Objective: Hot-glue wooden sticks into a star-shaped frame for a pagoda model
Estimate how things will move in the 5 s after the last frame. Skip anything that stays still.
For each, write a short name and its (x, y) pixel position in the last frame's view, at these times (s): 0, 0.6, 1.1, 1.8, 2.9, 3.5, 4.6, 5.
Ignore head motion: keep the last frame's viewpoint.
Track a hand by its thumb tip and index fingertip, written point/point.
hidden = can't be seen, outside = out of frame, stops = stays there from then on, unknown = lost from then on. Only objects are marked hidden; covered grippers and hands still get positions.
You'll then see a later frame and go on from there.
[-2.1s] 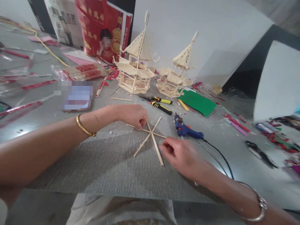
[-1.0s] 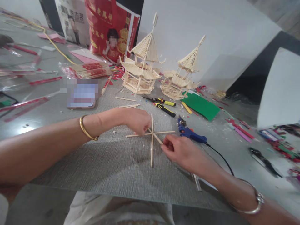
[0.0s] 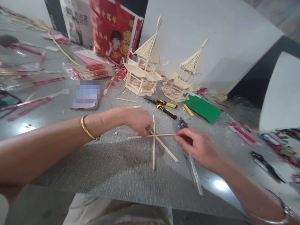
blue hot glue gun: (184, 127) (184, 127) (191, 133) (214, 108) (204, 116) (205, 116) (202, 116) (201, 116)
short wooden stick: hidden hidden hidden (149, 111) (156, 150) (153, 141) (158, 151) (157, 151)
left hand: (144, 135)/(144, 136) (146, 98)/(142, 98) (130, 110)/(129, 113) (155, 110)/(153, 108) (159, 144)/(155, 146) (156, 136)/(152, 137) (160, 146)/(157, 148) (159, 146)/(157, 147)
right hand: (175, 138)/(176, 142) (201, 140)/(193, 130) (196, 139)/(189, 135) (198, 111)/(188, 119) (191, 115)/(185, 121) (192, 113)/(189, 119) (188, 114)/(186, 120) (187, 114)/(186, 120)

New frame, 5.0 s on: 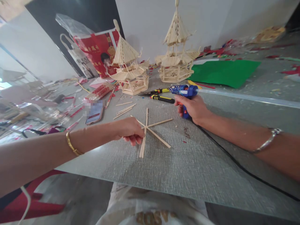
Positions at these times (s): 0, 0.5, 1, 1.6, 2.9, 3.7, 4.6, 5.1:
short wooden stick: (142, 143) (143, 143) (143, 143) (141, 141) (135, 129) (131, 133) stops
left hand: (144, 138)/(141, 140) (145, 138)/(142, 141) (145, 138)/(142, 141) (143, 134)/(140, 137) (127, 130)/(130, 133) (137, 128)/(136, 130) (133, 131)/(132, 133) (132, 133)/(134, 133)
right hand: (174, 96)/(177, 102) (174, 96)/(176, 102) (174, 96)/(176, 103) (174, 97)/(176, 103) (177, 99)/(183, 105) stops

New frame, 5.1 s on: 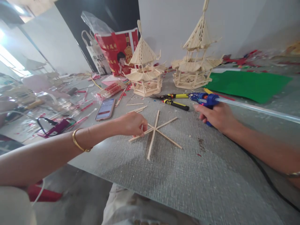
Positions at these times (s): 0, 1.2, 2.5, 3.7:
blue hot glue gun: (206, 101) (207, 102) (206, 102) (195, 111)
short wooden stick: (140, 134) (141, 136) (141, 136) (144, 120)
left hand: (142, 135)/(144, 135) (142, 136)/(144, 135) (142, 135)/(144, 135) (145, 120)/(145, 120)
right hand: (195, 106)/(198, 112) (195, 107)/(198, 112) (195, 107)/(198, 113) (184, 118)/(191, 125)

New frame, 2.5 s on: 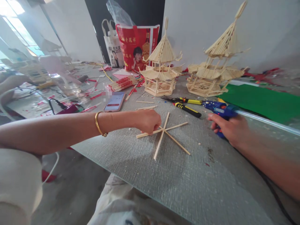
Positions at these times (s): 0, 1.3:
blue hot glue gun: (222, 111) (217, 118)
short wooden stick: (149, 133) (157, 117)
left hand: (150, 132)/(152, 133) (158, 118)/(157, 119)
right hand: (208, 114)/(209, 121) (204, 122)/(207, 132)

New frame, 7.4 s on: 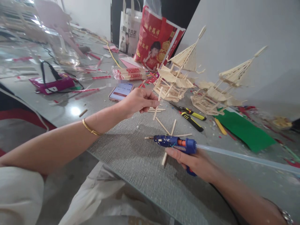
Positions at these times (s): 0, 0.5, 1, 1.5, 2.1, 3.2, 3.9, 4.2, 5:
blue hot glue gun: (178, 144) (183, 144) (188, 144) (202, 143) (202, 143) (222, 149) (218, 150) stops
short wooden stick: (157, 104) (158, 105) (158, 105) (160, 106) (160, 107) (160, 135) stops
left hand: (161, 104)/(157, 104) (162, 105)/(158, 105) (162, 106)/(158, 105) (162, 106)/(159, 106) (163, 108)/(159, 108) (162, 133)/(159, 133) stops
right hand: (167, 149)/(168, 158) (171, 149)/(170, 154) (176, 148)/(173, 152) (188, 146)/(184, 152) (190, 145)/(194, 157) (213, 156)/(222, 154) stops

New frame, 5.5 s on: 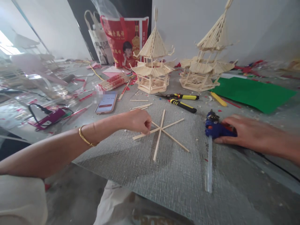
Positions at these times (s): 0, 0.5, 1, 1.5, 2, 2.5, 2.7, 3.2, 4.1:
left hand: (147, 133)/(146, 133) (147, 133)/(147, 133) (148, 132)/(146, 132) (147, 133)/(146, 132) (148, 134)/(146, 133) (147, 133)/(147, 133) (150, 131)/(147, 132) (151, 129)/(150, 132) (149, 127)/(147, 131)
right hand: (212, 139)/(222, 131) (212, 138)/(221, 131) (217, 129)/(214, 120) (164, 130)/(163, 130) stops

